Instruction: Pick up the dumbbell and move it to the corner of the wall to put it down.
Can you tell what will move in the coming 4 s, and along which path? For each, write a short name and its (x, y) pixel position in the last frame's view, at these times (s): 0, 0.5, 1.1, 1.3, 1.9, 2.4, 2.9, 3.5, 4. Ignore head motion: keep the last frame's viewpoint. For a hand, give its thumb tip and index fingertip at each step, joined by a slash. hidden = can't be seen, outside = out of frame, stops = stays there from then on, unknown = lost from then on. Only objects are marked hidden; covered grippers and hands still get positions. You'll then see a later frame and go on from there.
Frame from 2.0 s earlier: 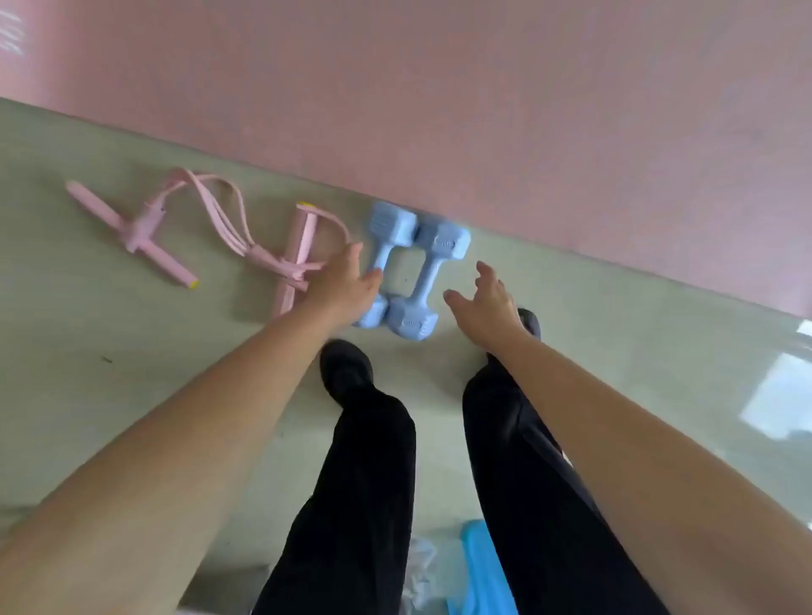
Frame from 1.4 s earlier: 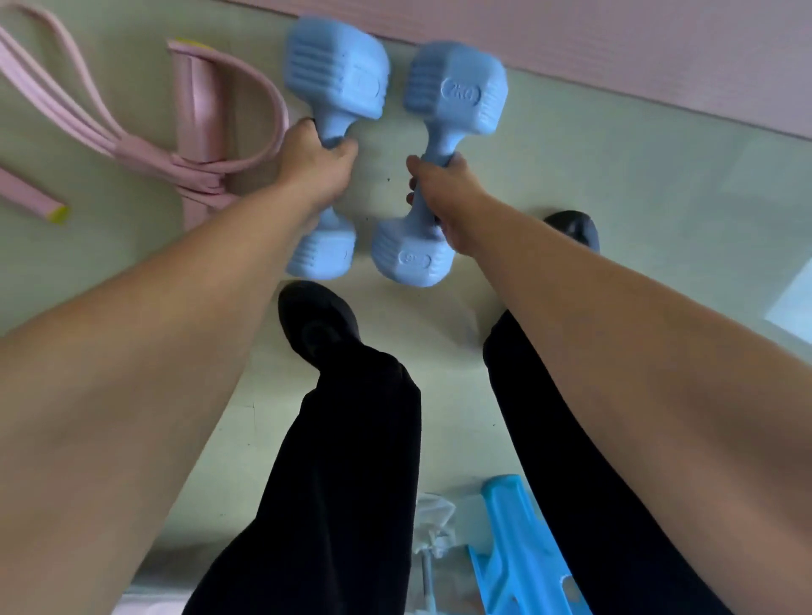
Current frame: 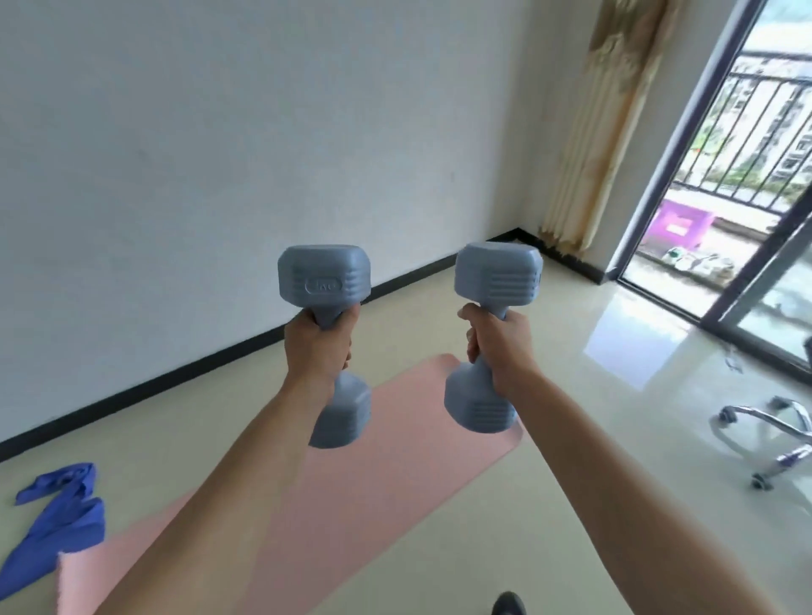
light blue dumbbell: (332, 345) (587, 251) (613, 160) (621, 140) (579, 119) (522, 130) (512, 166) (490, 252) (484, 269)
light blue dumbbell: (490, 337) (742, 264) (706, 163) (706, 141) (631, 119) (556, 124) (534, 158) (514, 238) (502, 256)
left hand: (356, 303)/(349, 326) (619, 214)/(609, 231) (636, 130)/(630, 142) (642, 114)/(638, 123) (589, 101)/(588, 108) (526, 118)/(527, 121) (514, 158)/(513, 158) (491, 245)/(490, 245) (487, 263)/(485, 265)
right hand: (463, 318)/(471, 325) (710, 246)/(717, 252) (688, 155)/(691, 159) (689, 136)/(692, 139) (619, 117)/(623, 117) (546, 124)/(550, 123) (525, 158)/(528, 159) (507, 240)/(509, 241) (498, 258)/(499, 259)

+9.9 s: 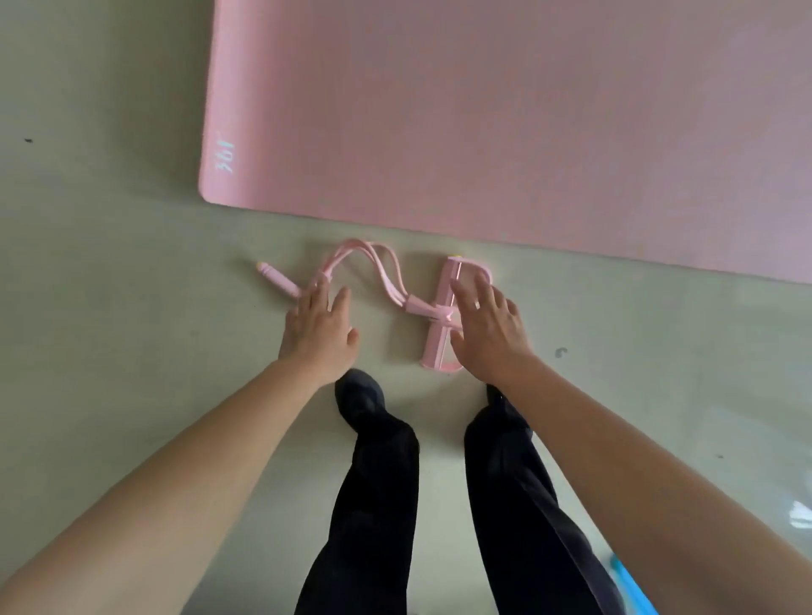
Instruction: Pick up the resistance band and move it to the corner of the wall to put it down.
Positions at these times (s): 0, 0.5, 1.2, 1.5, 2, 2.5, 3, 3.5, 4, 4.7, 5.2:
pink pedal resistance band: (393, 294) (390, 293) (498, 176) hidden hidden hidden hidden hidden hidden hidden outside
left hand: (354, 325)/(342, 282) (332, 305)/(334, 283) (351, 282)/(335, 177) unknown
right hand: (455, 329)/(460, 274) (434, 324)/(422, 299) (604, 256)/(603, 211) unknown

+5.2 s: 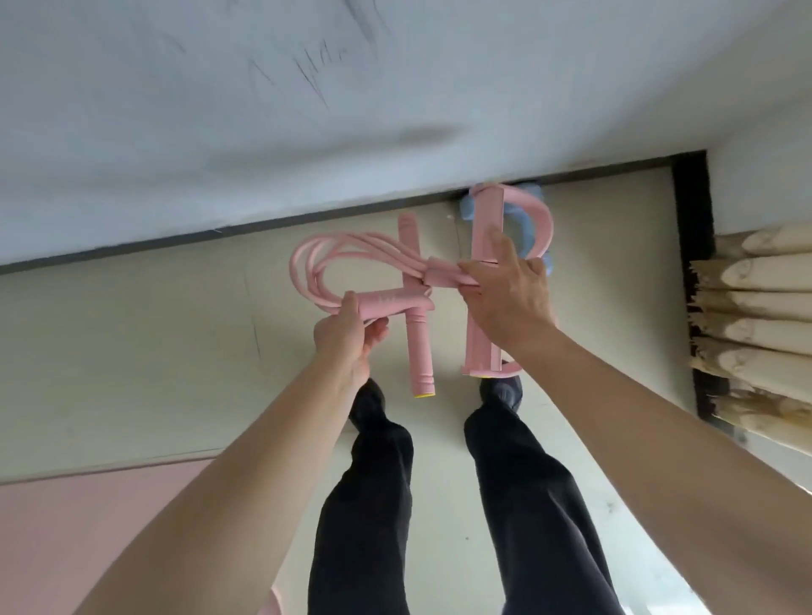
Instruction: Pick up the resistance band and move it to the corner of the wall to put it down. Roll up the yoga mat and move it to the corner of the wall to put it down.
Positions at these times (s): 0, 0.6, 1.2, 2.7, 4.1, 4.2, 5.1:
pink pedal resistance band: (416, 273) (398, 259) stops
left hand: (354, 297)/(367, 309) (365, 279)/(366, 281) (383, 285)/(365, 270) unknown
right hand: (471, 287)/(465, 276) (422, 261)/(421, 256) (439, 273)/(442, 245) unknown

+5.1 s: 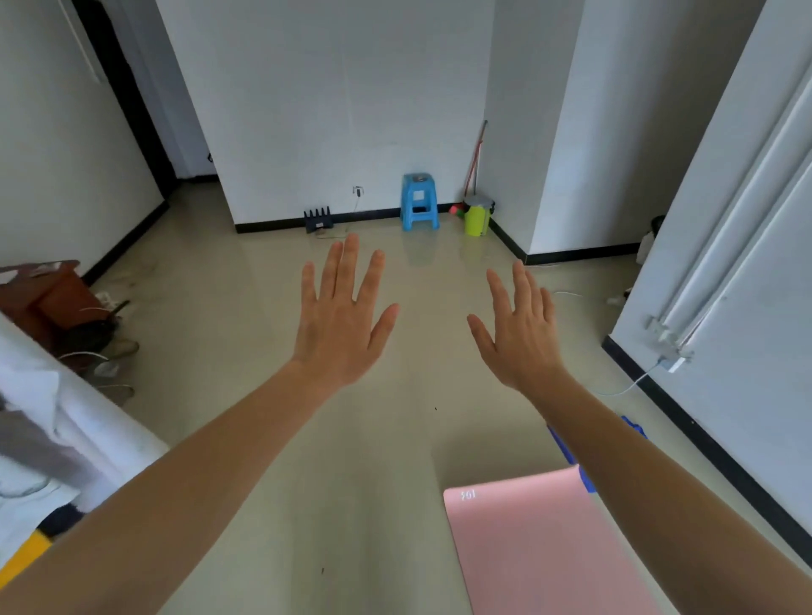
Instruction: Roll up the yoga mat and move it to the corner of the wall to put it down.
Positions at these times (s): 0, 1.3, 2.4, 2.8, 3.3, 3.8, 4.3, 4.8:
pink yoga mat: (539, 548) (539, 548) (539, 548) (540, 516) (547, 530) (552, 546) stops
left hand: (389, 303)/(371, 252) (688, 253)/(720, 235) (526, 439)/(538, 456) (512, 467)/(530, 489) (515, 478)/(529, 488) (522, 484)/(536, 509) (531, 485)/(542, 513) (534, 493)/(537, 516)
right hand: (475, 316)/(497, 275) (698, 311)/(759, 312) (502, 444)/(505, 465) (503, 473)/(507, 499) (504, 479)/(503, 500) (515, 495)/(511, 519) (507, 489)/(519, 517) (509, 483)/(522, 517)

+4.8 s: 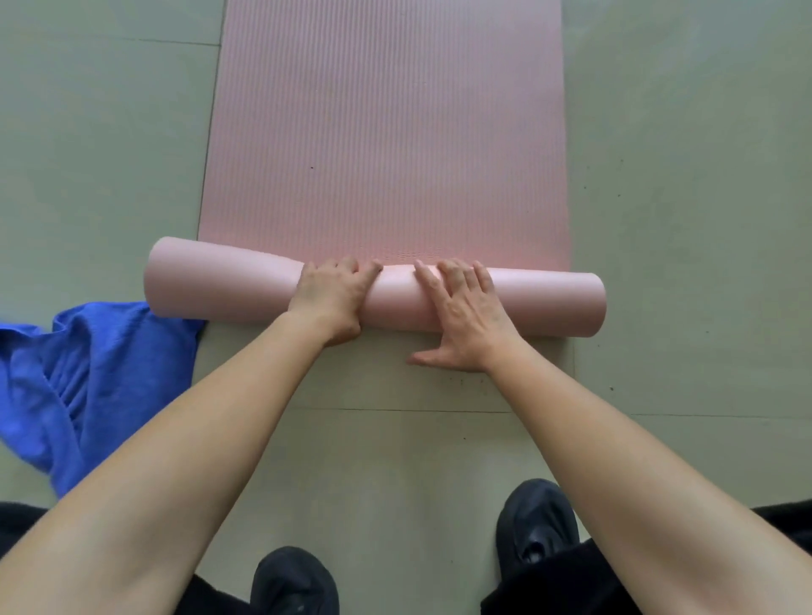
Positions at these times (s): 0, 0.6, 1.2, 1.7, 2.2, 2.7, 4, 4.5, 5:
pink yoga mat: (384, 197) (376, 192) (374, 197) (375, 181) (380, 191) (375, 194) (410, 173) (416, 202) (424, 195)
left hand: (352, 320)/(375, 264) (366, 325)/(346, 255) (355, 337)/(360, 267) (344, 324)/(360, 260) (347, 273)/(346, 254) (353, 314)/(363, 256) (367, 325)/(380, 220) (366, 328)/(390, 249) (387, 312)/(390, 235)
right hand: (414, 359)/(423, 261) (426, 268)/(450, 230) (427, 341)/(431, 254) (430, 331)/(428, 238) (442, 247)/(453, 228) (426, 320)/(428, 243) (435, 243)/(460, 220) (456, 337)/(445, 275) (437, 288)/(460, 235)

